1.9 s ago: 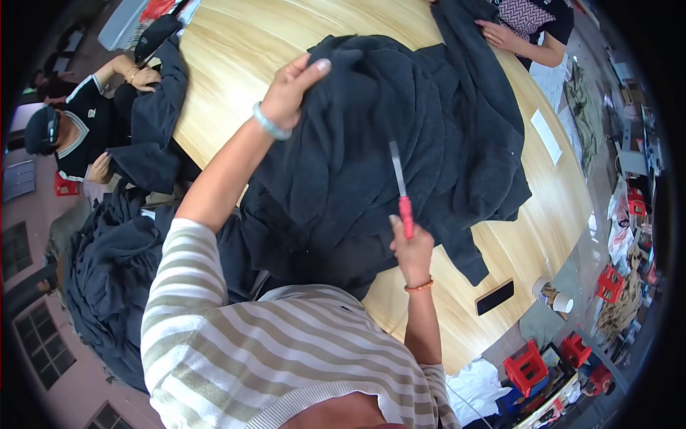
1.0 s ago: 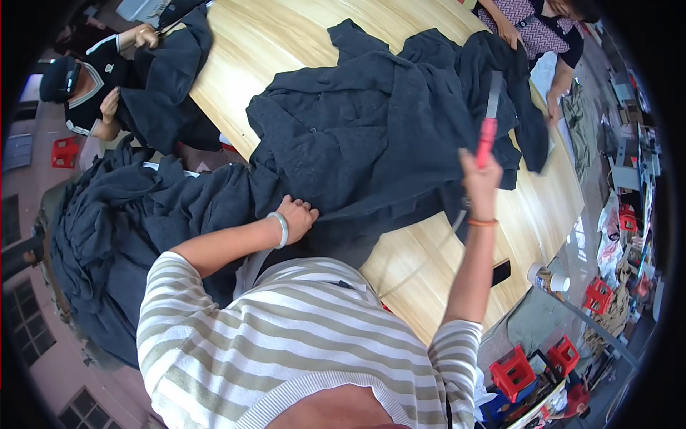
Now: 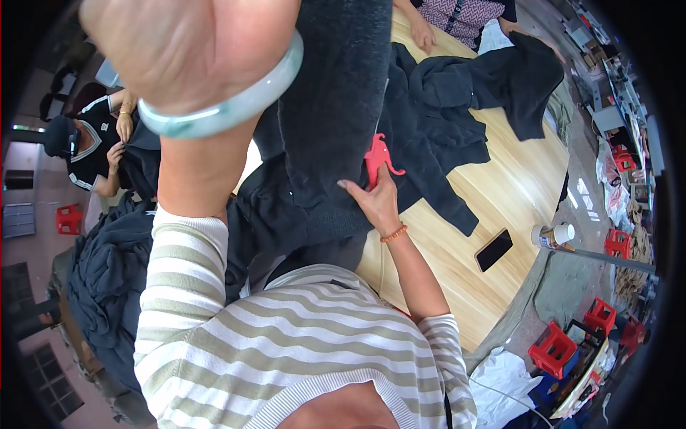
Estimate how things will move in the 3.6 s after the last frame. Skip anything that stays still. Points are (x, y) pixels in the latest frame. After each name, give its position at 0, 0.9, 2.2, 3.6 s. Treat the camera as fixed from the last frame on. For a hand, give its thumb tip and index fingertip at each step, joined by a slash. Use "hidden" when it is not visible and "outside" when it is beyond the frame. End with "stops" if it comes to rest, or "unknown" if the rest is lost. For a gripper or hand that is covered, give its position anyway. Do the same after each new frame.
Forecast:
red-handled tool with long metal blade: (377, 152) (431, 197) (415, 194) (379, 220)
dark gray buttoned cardigan: (327, 129) (305, 186) (316, 179) (310, 188)
right hand: (349, 179)/(369, 163) (419, 218)/(423, 212) (407, 217)/(412, 209) (388, 241)/(397, 233)

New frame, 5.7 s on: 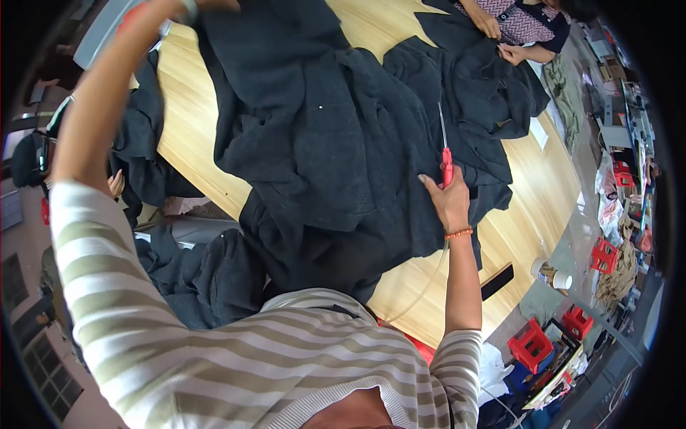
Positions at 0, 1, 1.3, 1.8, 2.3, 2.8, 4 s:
red-handled tool with long metal blade: (446, 152) (383, 261) (449, 197) (352, 194) (525, 215) (421, 278) (377, 272)
dark gray buttoned cardigan: (295, 113) (263, 59) stops
dark gray buttoned cardigan: (391, 172) (349, 197) (335, 227) (330, 250) (360, 278) (346, 210) (346, 210)
left hand: (247, 29)/outside (341, 132)/(335, 99) (270, 269)/(264, 258) (278, 304)/(273, 290) (174, 298)/(171, 275) (281, 180)/(282, 179) (312, 194)/(310, 192)
right hand: (423, 177)/(444, 168) (386, 283)/(392, 266) (438, 219)/(451, 204) (360, 231)/(353, 196) (485, 228)/(503, 214) (423, 292)/(429, 277) (377, 292)/(385, 282)

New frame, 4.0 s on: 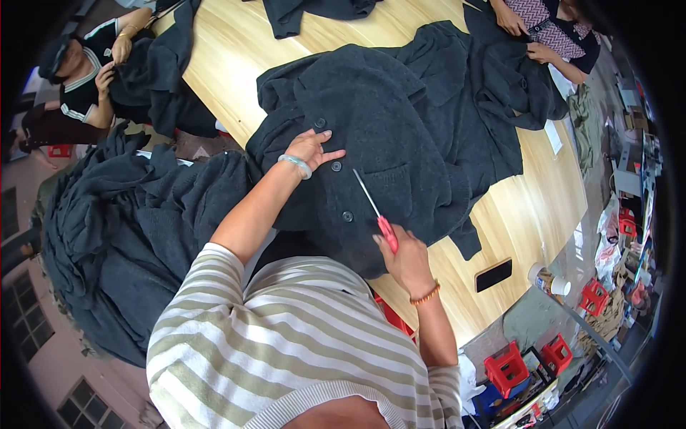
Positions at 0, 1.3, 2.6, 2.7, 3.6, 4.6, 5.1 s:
red-handled tool with long metal blade: (381, 219) (380, 291) (447, 213) (455, 197) (521, 178) (448, 227) (459, 229)
dark gray buttoned cardigan: (359, 156) (358, 168) outside outside outside stops
dark gray buttoned cardigan: (456, 107) (456, 107) (456, 107) (456, 107) (436, 115) (361, 146) (403, 123)
left hand: (329, 132)/(328, 130) (356, 236)/(353, 235) unknown
right hand: (377, 240)/(386, 233) (386, 307)/(395, 305) (434, 217)/(444, 217) (445, 209)/(451, 218) (498, 191)/(505, 194) (436, 256)/(440, 247) (440, 260)/(453, 247)

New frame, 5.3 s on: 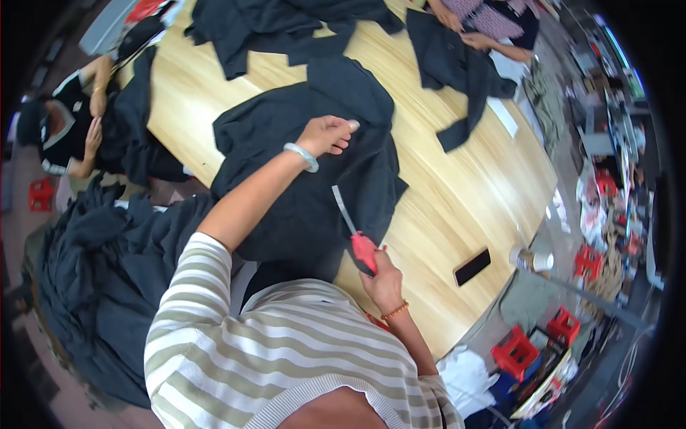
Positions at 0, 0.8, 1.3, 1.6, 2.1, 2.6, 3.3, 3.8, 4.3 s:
red-handled tool with long metal blade: (356, 236) (363, 234) (364, 202) (362, 214) (361, 221) (355, 272) (382, 249) (411, 226) (405, 217)
dark gray buttoned cardigan: (316, 161) (319, 170) (314, 157) (313, 157) (312, 167) (312, 167) (315, 164) (334, 136) (356, 105)
left hand: (357, 125)/(348, 124) (318, 151)/(323, 145) (342, 175)/(341, 175) (337, 166)/(334, 168) (332, 157)/(330, 159) (324, 218)/(330, 195) (354, 95)/(332, 80) unknown
right hand: (363, 269)/(372, 253) (367, 263)/(379, 253) (364, 226)/(374, 221) (364, 233)/(378, 230) (361, 245)/(375, 240) (366, 293)/(375, 286) (382, 272)/(390, 263) (407, 245)/(412, 232) (399, 231)/(406, 245)

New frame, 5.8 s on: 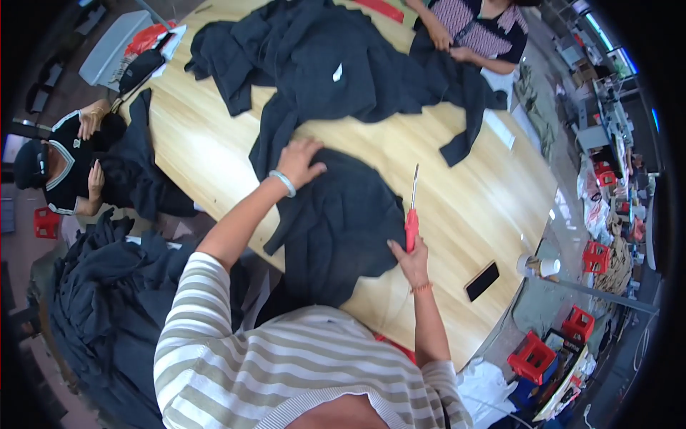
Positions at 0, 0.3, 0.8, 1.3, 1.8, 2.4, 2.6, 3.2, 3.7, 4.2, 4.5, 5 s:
red-handled tool with long metal blade: (413, 212) (453, 216) (639, 245) (464, 199) (411, 233) (389, 244) (360, 251) (365, 258) (398, 278) (406, 284) (404, 279) (398, 262)
dark gray buttoned cardigan: (338, 225) (352, 242) (451, 153) (347, 209) (326, 219) (326, 212) (326, 212) (326, 212) (326, 212) (326, 212) (326, 212) (316, 173)
left hand: (321, 168)/(321, 146) (331, 200)/(334, 180) unknown
right hand: (390, 244)/(401, 232) (432, 250)/(442, 238) (608, 234)/(632, 234) (445, 249)/(462, 222) (401, 269)/(413, 253) (394, 269)/(402, 260) (372, 270)/(375, 256) (376, 280)/(383, 268) (400, 301)/(411, 292) (405, 305)/(415, 297) (404, 300)/(411, 290) (397, 279)/(404, 271)

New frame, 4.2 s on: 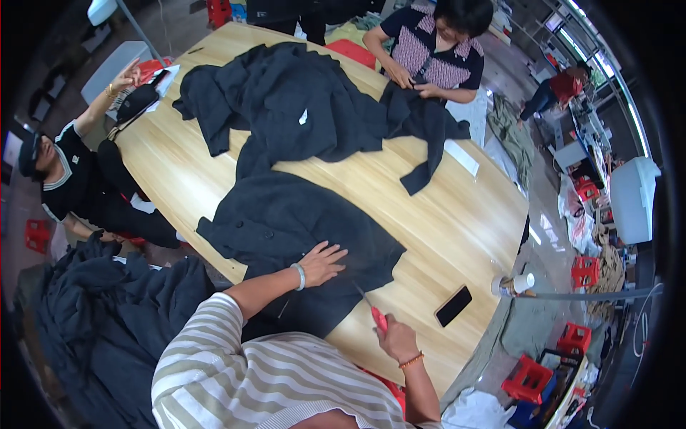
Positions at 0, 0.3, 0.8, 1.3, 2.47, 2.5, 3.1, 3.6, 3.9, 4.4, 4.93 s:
red-handled tool with long metal blade: (373, 309) (371, 304) (364, 288) (390, 285) (299, 278) (288, 280) (201, 313) (194, 316) (160, 305) (132, 281) (113, 262)
dark gray buttoned cardigan: (300, 241) (300, 241) (290, 210) (275, 79) (241, 90) stops
bunch of dark gray cardigans: hidden hidden hidden hidden (96, 339) (96, 339) (96, 339) (96, 339) (96, 339) (88, 302) (85, 285)
left hand: (334, 275)/(344, 266) (331, 293)/(346, 266) (294, 231)/(315, 211) (270, 71)/(291, 43) (173, 353)/(143, 337) (158, 361)/(125, 348) unknown
right hand: (373, 329)/(384, 322) (372, 325)/(379, 315) (363, 304)/(371, 297) (386, 303)/(395, 297) (304, 297)/(315, 302) (296, 300)/(308, 304) (217, 326)/(226, 324) (210, 336)/(221, 334) (174, 330)/(185, 325) (137, 300)/(152, 301) (90, 246)/(94, 242)

